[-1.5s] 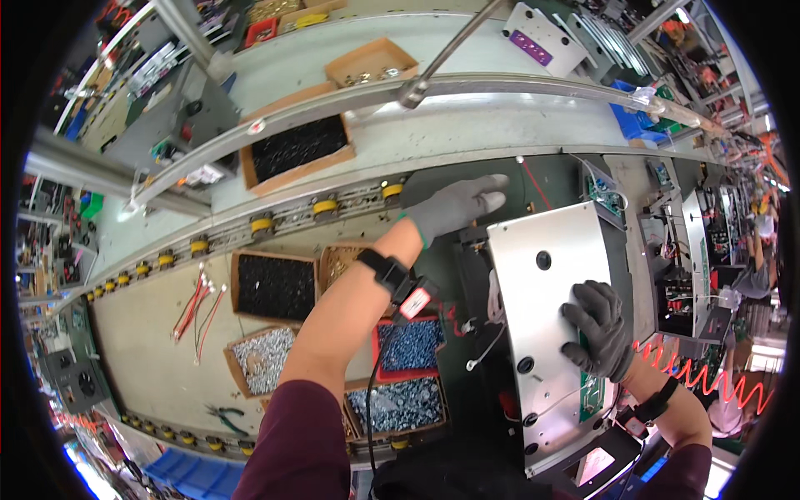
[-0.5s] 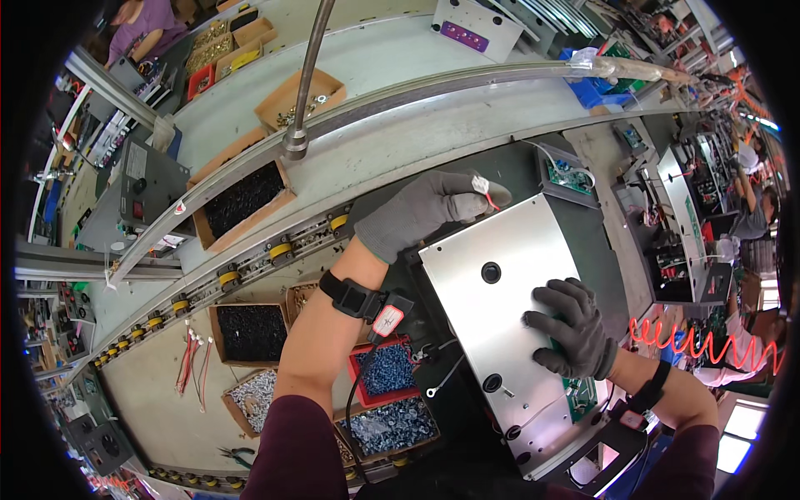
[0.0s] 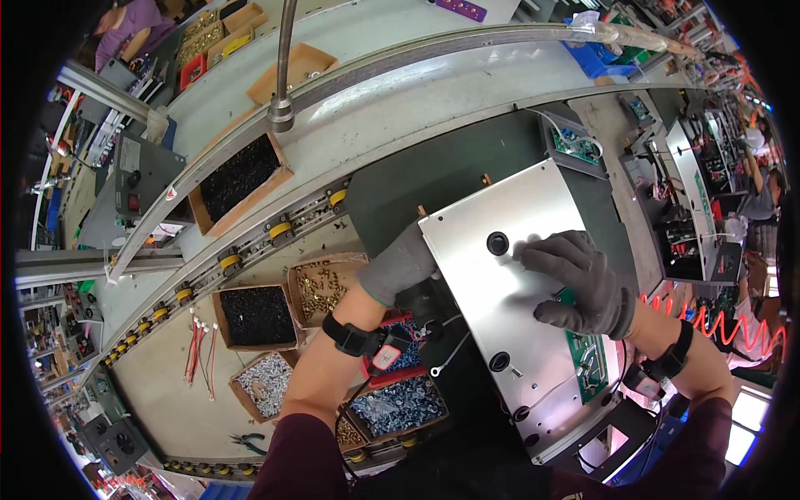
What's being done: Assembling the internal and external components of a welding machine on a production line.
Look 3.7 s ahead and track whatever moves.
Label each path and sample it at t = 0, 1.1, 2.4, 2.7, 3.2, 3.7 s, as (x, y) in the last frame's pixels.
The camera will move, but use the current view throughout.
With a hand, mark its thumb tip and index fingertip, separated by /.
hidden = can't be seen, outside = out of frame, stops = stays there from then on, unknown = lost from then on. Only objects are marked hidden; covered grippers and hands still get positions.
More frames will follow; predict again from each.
welding machine chassis with silver plate: (525, 312) (525, 312) (525, 312) (525, 312) (525, 312) (499, 310)
left hand: (453, 245)/(459, 229) (491, 264)/(498, 240) (483, 230)/(495, 210) (390, 271)/(399, 248) (456, 409)/(450, 402) (445, 397)/(423, 390)
right hand: (534, 319)/(527, 259) (517, 307)/(512, 265) (517, 289)/(526, 223) (502, 254)/(497, 242) (687, 478)/(713, 452) (601, 466)/(607, 452)

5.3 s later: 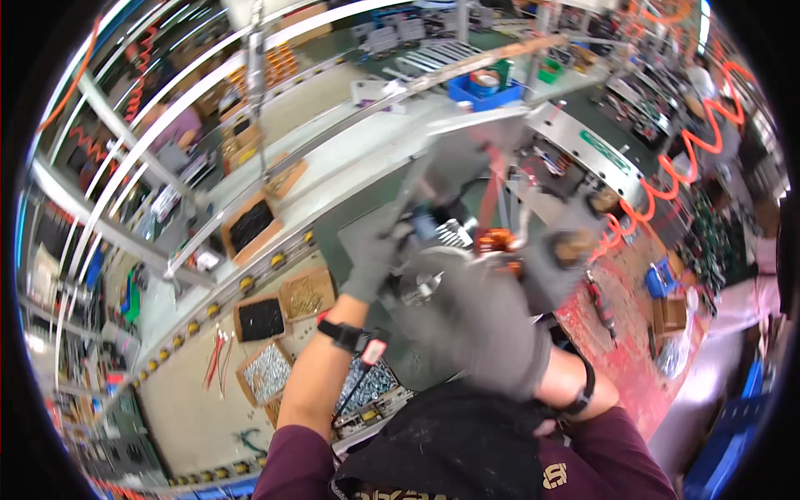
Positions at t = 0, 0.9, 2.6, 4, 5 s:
welding machine chassis with silver plate: (481, 225) (395, 257) stops
gray louvered vent panel: hidden (680, 205) (667, 252) (364, 168) hidden
left hand: (410, 230)/(408, 217) (425, 232)/(413, 228) (507, 380)/(504, 361) (261, 246)/(282, 264) (307, 374)/(307, 374)
right hand: (427, 328)/(421, 289) (675, 223)/(674, 224) (717, 248)/(699, 215) (533, 130)/(505, 133) (601, 256)/(595, 259)

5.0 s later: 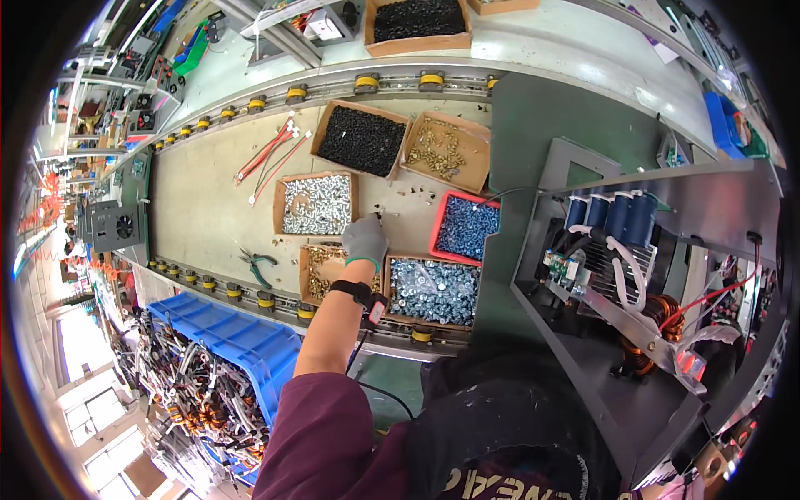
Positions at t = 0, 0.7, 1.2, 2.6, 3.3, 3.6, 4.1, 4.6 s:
red and silver pneumatic screwdriver: hidden hidden (634, 381) outside outside outside outside (522, 495)
left hand: (375, 230)/(373, 228) (339, 225)/(342, 221) (385, 295)/(395, 262) (700, 359)/(632, 336) (754, 327)/(731, 308) (752, 311)/(730, 289) (548, 277)/(571, 259) (536, 391)/(554, 393)
right hand: (689, 397)/(684, 388) (636, 401)/(643, 387) (638, 383)/(642, 374) outside/(602, 482) outside/(635, 485) outside/(639, 479) outside/(558, 493) outside/(526, 462)

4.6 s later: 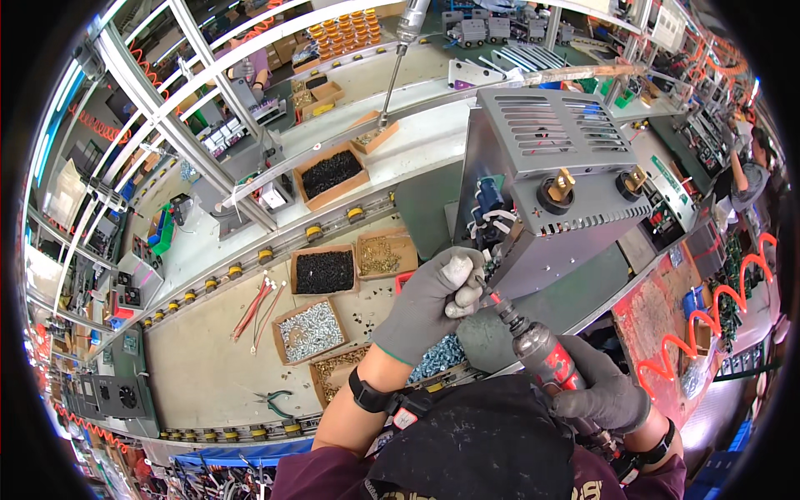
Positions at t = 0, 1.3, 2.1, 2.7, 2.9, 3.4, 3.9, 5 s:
red and silver pneumatic screwdriver: (552, 362) (607, 302) (581, 303) (594, 318) (575, 371) (578, 398) (601, 395) (676, 263)
left hand: (459, 258)/(478, 264) (518, 151)/(519, 181) (521, 155)/(522, 181) (466, 184)/(477, 183) (450, 269)/(461, 267) (534, 294)/(543, 286) (569, 292)/(574, 290) (611, 234)/(622, 202)
right hand: (550, 408)/(538, 351) (608, 323)/(586, 305) (565, 327)/(568, 295) (580, 354)/(586, 307) (571, 416)/(563, 353) (572, 426)/(571, 388) (598, 418)/(591, 388) (680, 282)/(660, 269)

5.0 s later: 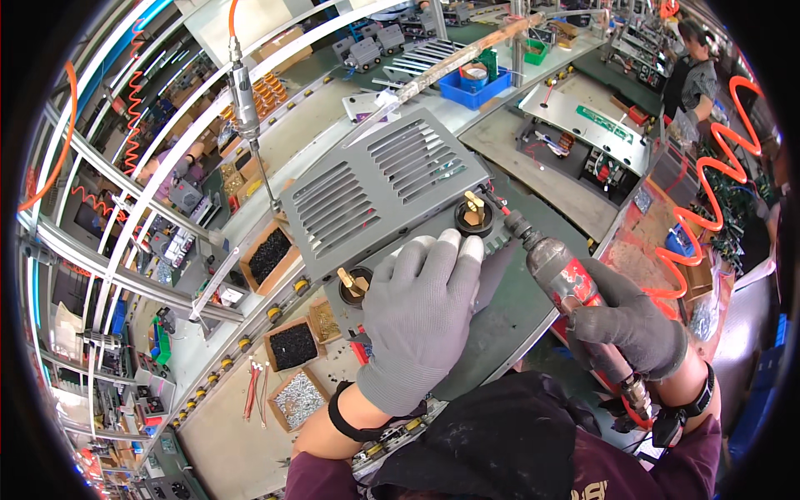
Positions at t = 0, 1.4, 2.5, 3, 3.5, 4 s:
red and silver pneumatic screwdriver: (574, 287) (615, 302) (544, 307) (518, 325) (519, 329) (533, 315)
left hand: (468, 283)/(470, 241) (501, 337)/(504, 325) (361, 388)/(360, 379) (331, 333)/(325, 323) (371, 251)/(387, 222) (380, 243)/(398, 222)
right hand: (573, 322)/(559, 295) (614, 318)/(613, 308) (567, 359)/(529, 308) (505, 384)/(518, 317) (498, 390)/(516, 315) (512, 376)/(527, 304)

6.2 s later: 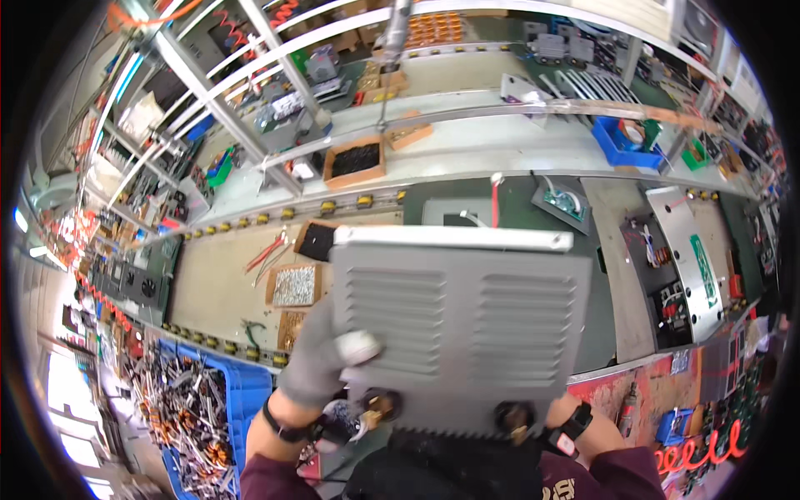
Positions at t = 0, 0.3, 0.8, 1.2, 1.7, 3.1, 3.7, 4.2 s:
welding machine chassis with silver plate: (456, 325) (492, 249) (478, 258) stops
gray louvered vent panel: (456, 319) (504, 318) hidden hidden hidden hidden hidden hidden
red and silver pneumatic screwdriver: hidden hidden hidden (621, 397) (631, 421) (558, 331) (573, 342) (599, 326)
left hand: (375, 352)/(385, 286) (418, 331)/(426, 294) (384, 315)/(386, 303) (336, 264)/(333, 260) (311, 245)/(312, 243) (479, 333)/(486, 361) (449, 334)/(445, 352) (437, 341)/(436, 348)
right hand: (491, 348)/(472, 354) (528, 283)/(517, 279) (610, 321)/(606, 317) (607, 408)/(607, 404) (626, 417)/(622, 422) (553, 332)/(566, 286) (563, 341)/(584, 314) (568, 319)/(588, 292)

